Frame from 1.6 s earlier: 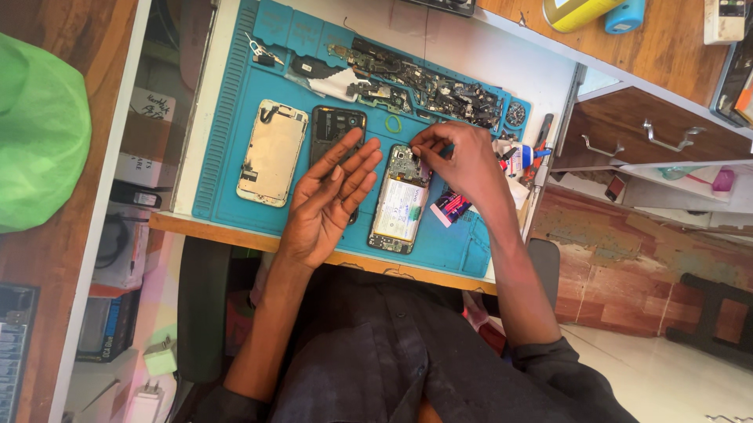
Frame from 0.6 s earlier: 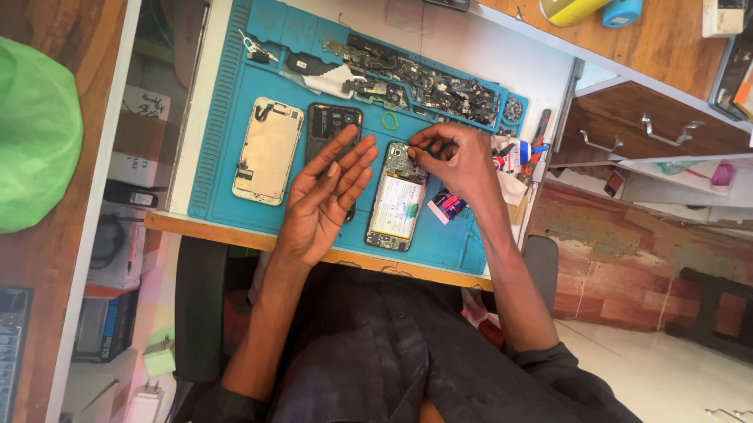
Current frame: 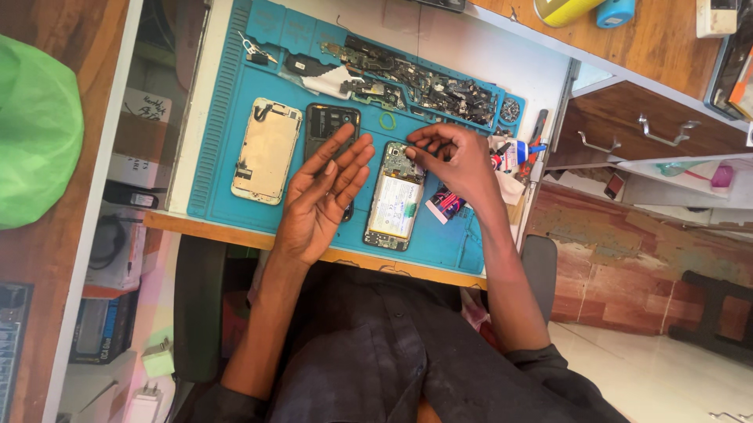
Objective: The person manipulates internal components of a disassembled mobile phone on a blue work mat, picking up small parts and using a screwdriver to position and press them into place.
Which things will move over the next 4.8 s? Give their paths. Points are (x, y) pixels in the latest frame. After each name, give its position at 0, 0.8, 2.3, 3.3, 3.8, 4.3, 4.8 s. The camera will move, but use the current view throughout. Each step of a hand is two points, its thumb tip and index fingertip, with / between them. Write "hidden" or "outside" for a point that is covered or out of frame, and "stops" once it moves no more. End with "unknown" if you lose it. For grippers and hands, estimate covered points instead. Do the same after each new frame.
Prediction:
left hand: (334, 164)/(348, 129) (329, 159)/(345, 124) (328, 156)/(347, 124) (324, 152)/(343, 120) (324, 150)/(346, 120) unknown
right hand: (410, 152)/(411, 140) (416, 145)/(411, 137) (419, 160)/(418, 138) (401, 139)/(395, 125) (398, 139)/(396, 127) (401, 147)/(391, 131) (389, 151)/(389, 134)

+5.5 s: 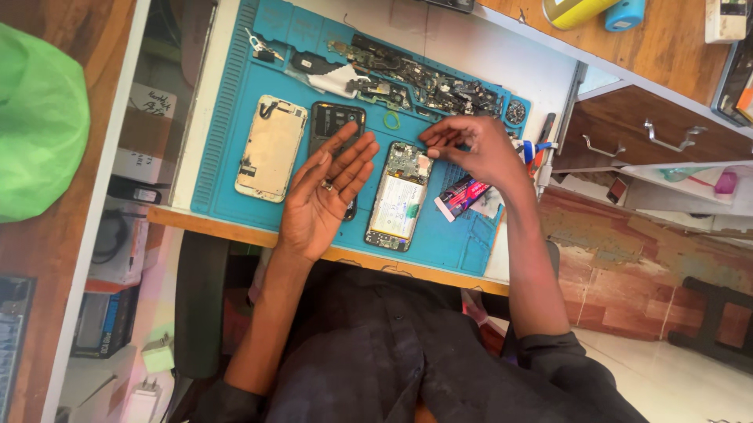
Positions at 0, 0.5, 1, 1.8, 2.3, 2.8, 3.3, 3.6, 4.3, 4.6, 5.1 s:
left hand: (325, 154)/(350, 126) (328, 157)/(352, 129) (344, 159)/(375, 148) (392, 184)/(395, 158) (375, 210)/(387, 159) (377, 206)/(388, 157) (376, 208)/(388, 160) (377, 208)/(389, 160) (388, 197)/(387, 159) stops
right hand: (430, 153)/(423, 137) (442, 155)/(429, 144) (439, 164)/(430, 143) (436, 164)/(436, 147) (431, 167)/(434, 152) (435, 167)/(436, 151) (413, 152)/(413, 137) (402, 155)/(406, 140) stops

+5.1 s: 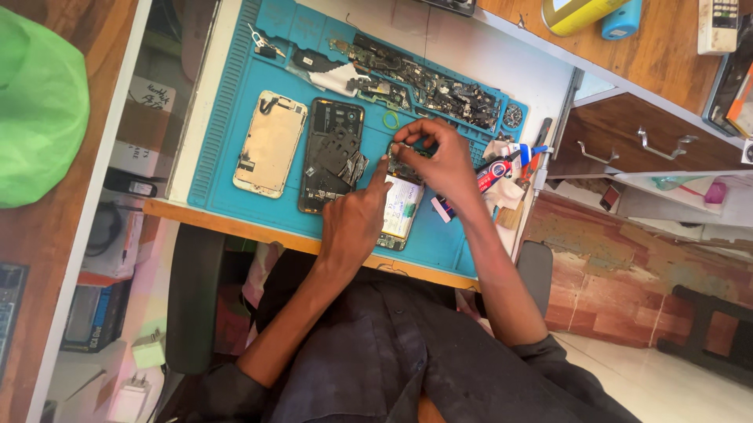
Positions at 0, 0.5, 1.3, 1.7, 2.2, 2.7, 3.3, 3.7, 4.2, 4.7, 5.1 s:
tiny metal phone part: hidden hidden hidden hidden hidden (438, 142) (421, 160) (413, 166) (411, 169) (395, 167) (396, 167)
left hand: (388, 190)/(384, 156) (318, 150)/(370, 141) (320, 147)/(377, 119) (323, 146)/(371, 123) (354, 141)/(372, 112) (282, 130)/(307, 107) (305, 135)/(324, 151) (344, 145)/(355, 128) (338, 148)/(361, 133) (326, 141)/(343, 140) (327, 140)/(346, 138)
right hand: (397, 150)/(399, 139) (391, 144)/(397, 131) (360, 202)/(360, 188) (366, 199)/(359, 184) (370, 194)/(363, 172) (441, 149)/(442, 132) (427, 167)/(426, 154) (420, 172)/(418, 160) (416, 175)/(417, 163) (399, 174)/(401, 157) (399, 173)/(402, 159)

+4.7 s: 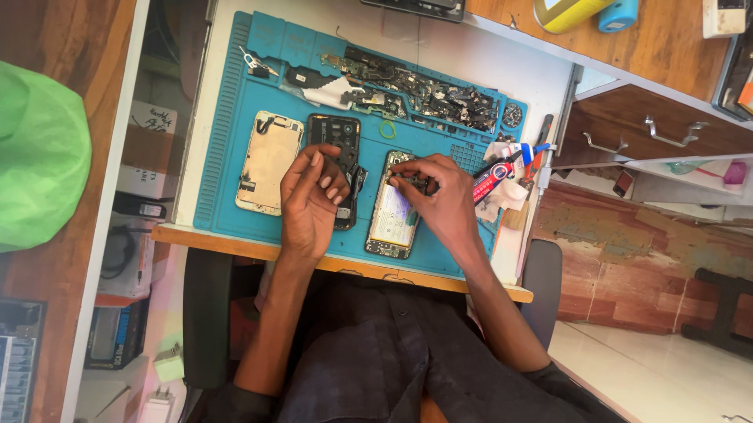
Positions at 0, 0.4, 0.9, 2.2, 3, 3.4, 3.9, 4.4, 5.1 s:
tiny metal phone part: (389, 175) (391, 175) (416, 170) stops
left hand: (317, 156)/(334, 154) (317, 156)/(336, 152) (324, 155)/(343, 158) (405, 183)/(410, 167) (406, 182)/(403, 175) (398, 186)/(404, 167) (407, 182)/(401, 174) stops
right hand: (394, 181)/(395, 165) (395, 181)/(397, 166) (423, 176)/(420, 163) (423, 176)/(423, 161) stops

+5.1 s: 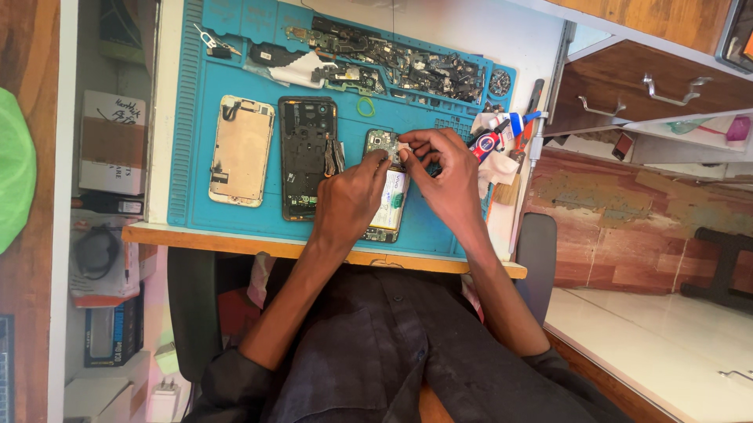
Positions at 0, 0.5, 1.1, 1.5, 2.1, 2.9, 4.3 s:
left hand: (388, 163)/(383, 153) (388, 163)/(384, 157) (387, 163)/(373, 138) (385, 167)/(374, 137) (271, 140)/(288, 137) (383, 175)/(382, 157) (386, 166)/(387, 154)

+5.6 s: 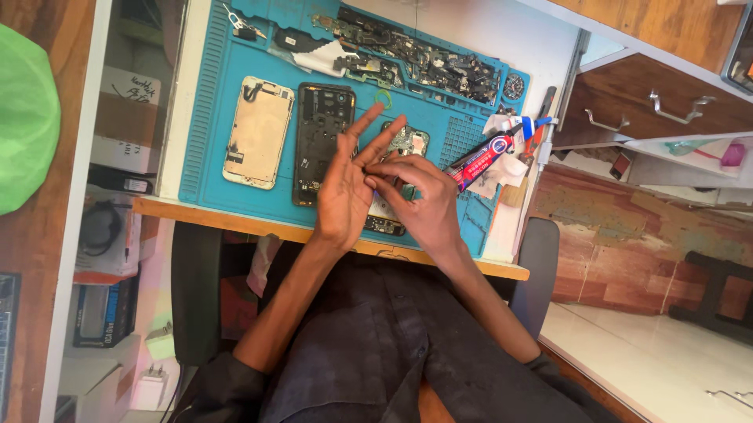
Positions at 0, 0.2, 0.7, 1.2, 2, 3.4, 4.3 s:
small silver and black phone component: (366, 173) (373, 171) (391, 168) (391, 174) (403, 169) (417, 162) hidden
left hand: (334, 136)/(376, 107) (376, 162)/(390, 137) (386, 176)/(385, 159) (387, 175)/(392, 159) (382, 162)/(385, 144) (387, 154)/(400, 145) (389, 139)/(384, 130)
right hand: (373, 182)/(375, 165) (378, 180)/(381, 165) (400, 177)/(399, 165) (398, 183)/(401, 164) (409, 175)/(412, 162) (426, 159)/(427, 149) (411, 157)/(408, 150)

